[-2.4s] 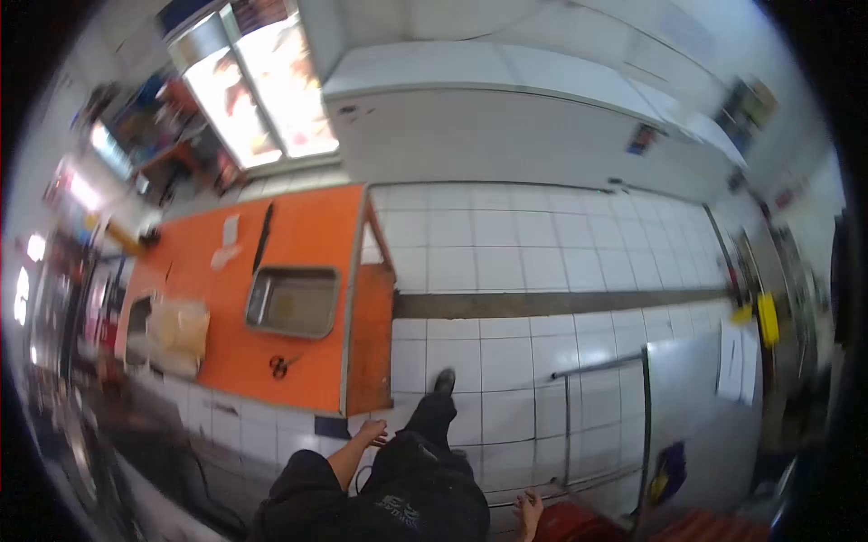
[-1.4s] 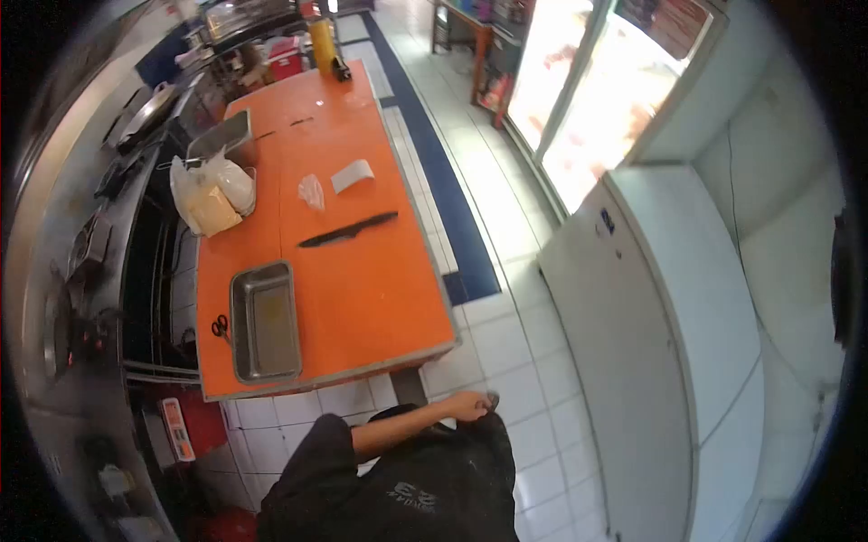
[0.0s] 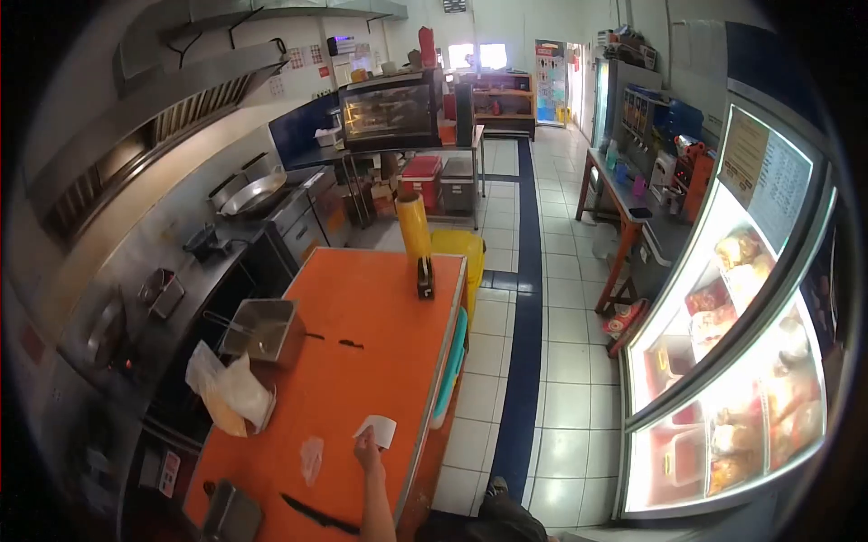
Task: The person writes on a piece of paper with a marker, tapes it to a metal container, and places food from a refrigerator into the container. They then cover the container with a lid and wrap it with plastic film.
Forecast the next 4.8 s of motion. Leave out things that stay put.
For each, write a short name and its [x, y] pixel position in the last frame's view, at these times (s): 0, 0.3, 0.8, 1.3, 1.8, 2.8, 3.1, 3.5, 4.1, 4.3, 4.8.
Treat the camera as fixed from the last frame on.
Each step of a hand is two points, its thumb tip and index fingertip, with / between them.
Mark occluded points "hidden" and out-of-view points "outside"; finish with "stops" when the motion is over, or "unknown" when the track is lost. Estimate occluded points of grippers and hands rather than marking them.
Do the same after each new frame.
black marker: hidden hidden [430, 408] [385, 444] [336, 420] [336, 414] stops
black marker cap: hidden hidden [464, 398] [438, 385] [421, 376] [394, 379] stops
left hand: [367, 424]/[371, 423] [378, 427]/[366, 427] [429, 416]/[438, 415] [365, 437]/[377, 444] [335, 409]/[339, 412] [346, 403]/[341, 404] stops
right hand: [529, 533]/[534, 533] [536, 504]/[543, 502] [460, 392]/[463, 401] [461, 431]/[467, 425] [417, 378]/[417, 373] [388, 409]/[377, 405] [384, 416]/[370, 410] stops

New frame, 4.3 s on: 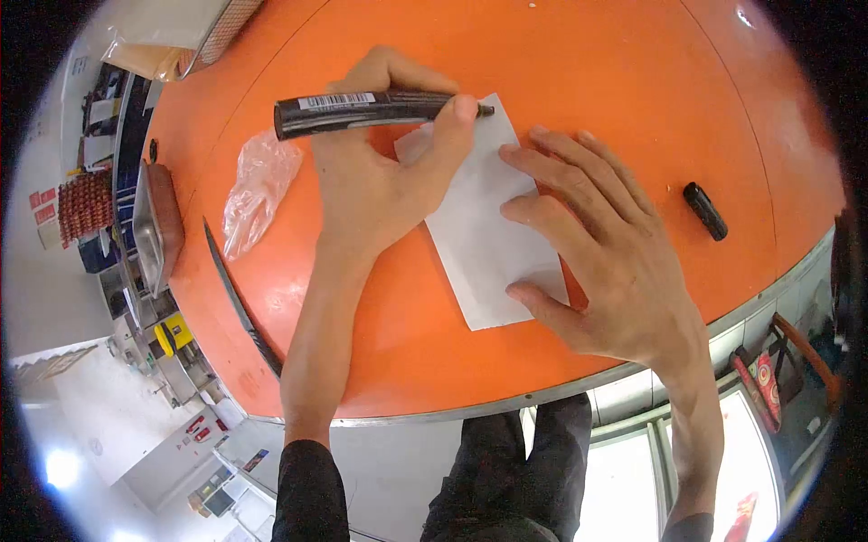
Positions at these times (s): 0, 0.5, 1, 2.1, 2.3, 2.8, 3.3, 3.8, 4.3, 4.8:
white paper slip: [484, 217] [484, 217] [484, 217] [484, 217] [484, 217] [499, 210] [500, 179] stops
black marker: [377, 108] [380, 119] [376, 127] [391, 126] [392, 127] [383, 158] [385, 139] [400, 139] [398, 157] [400, 157]
left hand: [465, 97]/[438, 102] [471, 110]/[445, 111] [473, 120]/[452, 121] [500, 126]/[461, 128] [486, 134]/[453, 132] [484, 148]/[465, 145] [472, 128]/[456, 132] [482, 129]/[468, 129] [490, 151]/[475, 149] [512, 162]/[474, 162]

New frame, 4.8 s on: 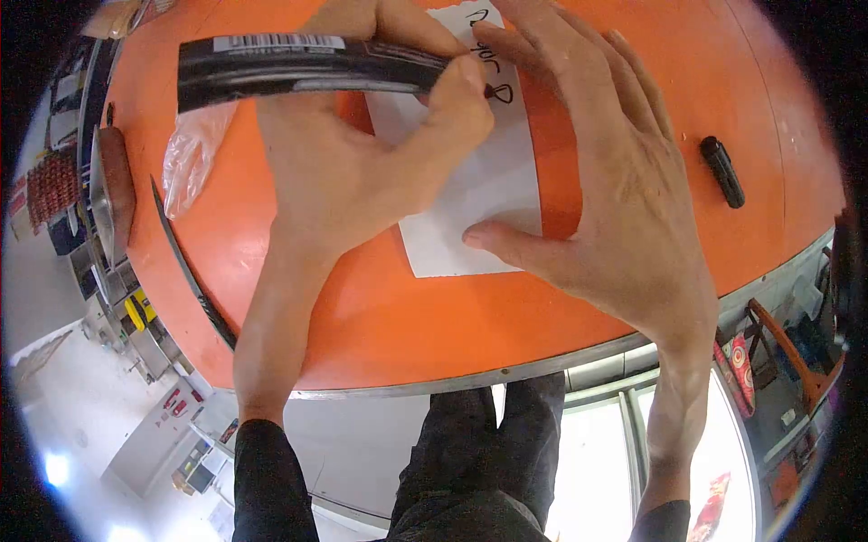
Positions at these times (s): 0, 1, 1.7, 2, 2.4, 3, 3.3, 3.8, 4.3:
black marker: [336, 65] [353, 88] [348, 102] [315, 100] [364, 71] [368, 69] [382, 76] [387, 95] [392, 104]
left hand: [492, 72]/[438, 72] [506, 92]/[471, 85] [514, 117]/[476, 102] [489, 104]/[443, 85] [498, 70]/[466, 55] [495, 70]/[456, 61] [502, 81]/[464, 67] [511, 103]/[467, 81] [514, 112]/[466, 94]
right hand: [649, 340]/[665, 300] [531, 209]/[535, 38] [648, 403]/[654, 386] [647, 391]/[657, 378] [660, 362]/[677, 346] [666, 343]/[691, 325] [657, 356]/[686, 336] [660, 351]/[693, 328] unknown

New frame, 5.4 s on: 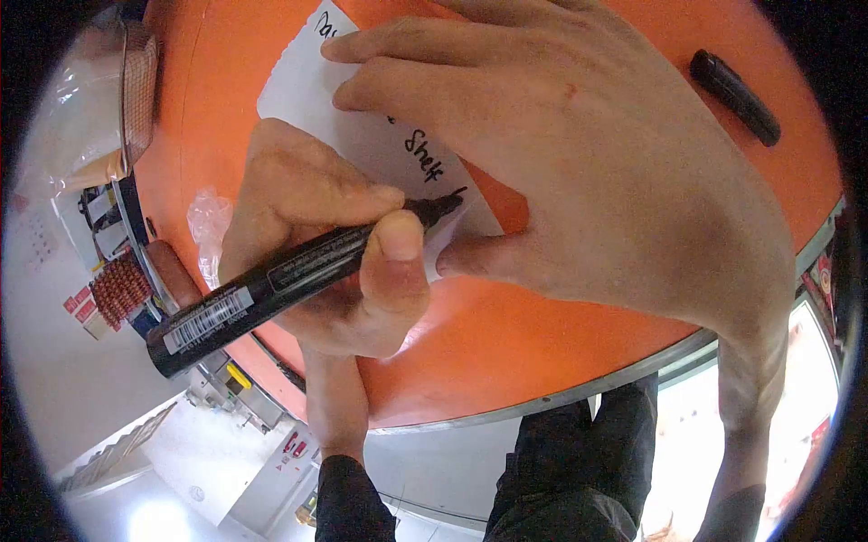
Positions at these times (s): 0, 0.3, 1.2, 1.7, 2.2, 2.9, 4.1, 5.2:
black marker: [304, 270] [305, 271] [312, 290] [113, 242] [161, 151] [160, 155] [187, 141] [193, 165]
left hand: [432, 229]/[358, 201] [438, 229]/[361, 205] [459, 251]/[373, 224] [169, 127]/[172, 142] [226, 74]/[221, 91] [239, 67]/[232, 83] [243, 80]/[231, 106] [260, 100]/[249, 125]

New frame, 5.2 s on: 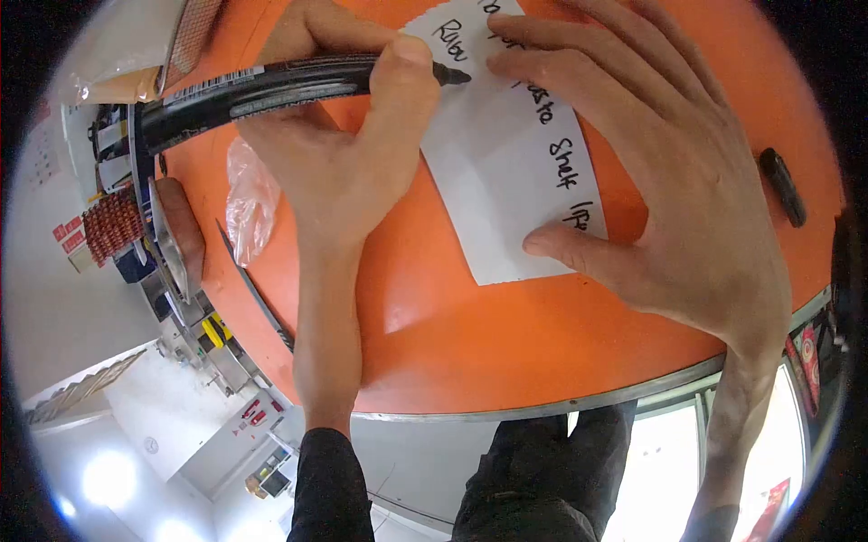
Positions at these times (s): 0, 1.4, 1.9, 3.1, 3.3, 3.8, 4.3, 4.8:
black marker: [298, 81] [260, 138] [258, 80] [267, 84] [262, 94] [261, 94] [276, 97] [279, 102]
left hand: [410, 40]/[384, 61] [376, 57]/[339, 77] [340, 21]/[321, 35] [347, 27]/[329, 51] [347, 32]/[326, 56] [351, 37]/[329, 62] [367, 43]/[342, 67] [383, 51]/[352, 74]
right hand: [697, 275]/[707, 210] [665, 249]/[663, 162] [646, 237]/[634, 141] [589, 205]/[524, 105] [582, 207]/[506, 112] [642, 263]/[643, 177] [710, 369]/[729, 340] [621, 266]/[611, 162]

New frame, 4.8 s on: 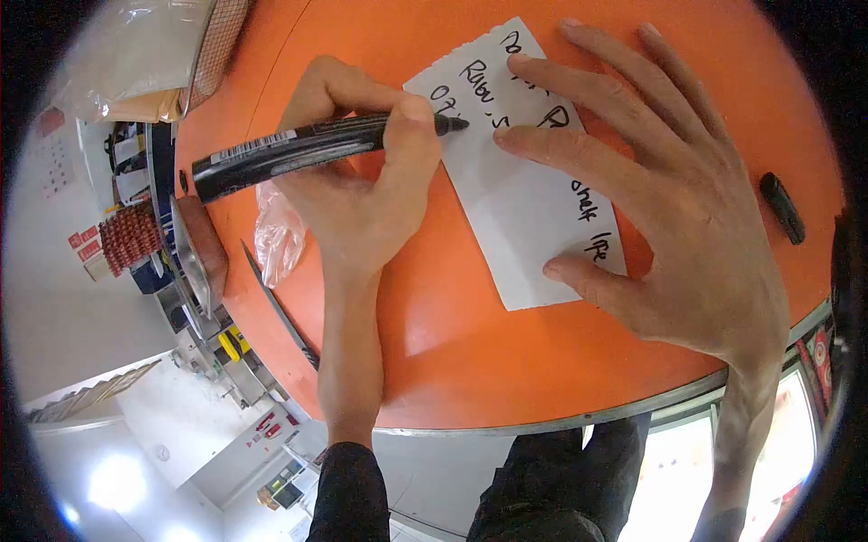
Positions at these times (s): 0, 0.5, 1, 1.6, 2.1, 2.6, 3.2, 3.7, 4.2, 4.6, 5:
black marker: [324, 141] [328, 151] [341, 221] [391, 233] [410, 238] [411, 258] [356, 217] [379, 277] [388, 260] [389, 265] [334, 267]
left hand: [421, 94]/[393, 116] [430, 104]/[394, 122] [467, 167]/[421, 175] [518, 194]/[466, 190] [525, 194]/[483, 191] [554, 240]/[502, 226] [460, 172]/[415, 177] [478, 204]/[443, 202] [499, 202]/[463, 203] [497, 206]/[462, 207] [418, 186]/[395, 158]
right hand: [635, 289]/[626, 197] [600, 234]/[525, 145] [605, 228]/[532, 118] [610, 220]/[548, 121] [612, 221]/[556, 130] [610, 218]/[556, 130] [613, 190]/[551, 105] [591, 239]/[535, 113] [597, 239]/[526, 111] [595, 234]/[525, 111] [588, 238]/[520, 86]

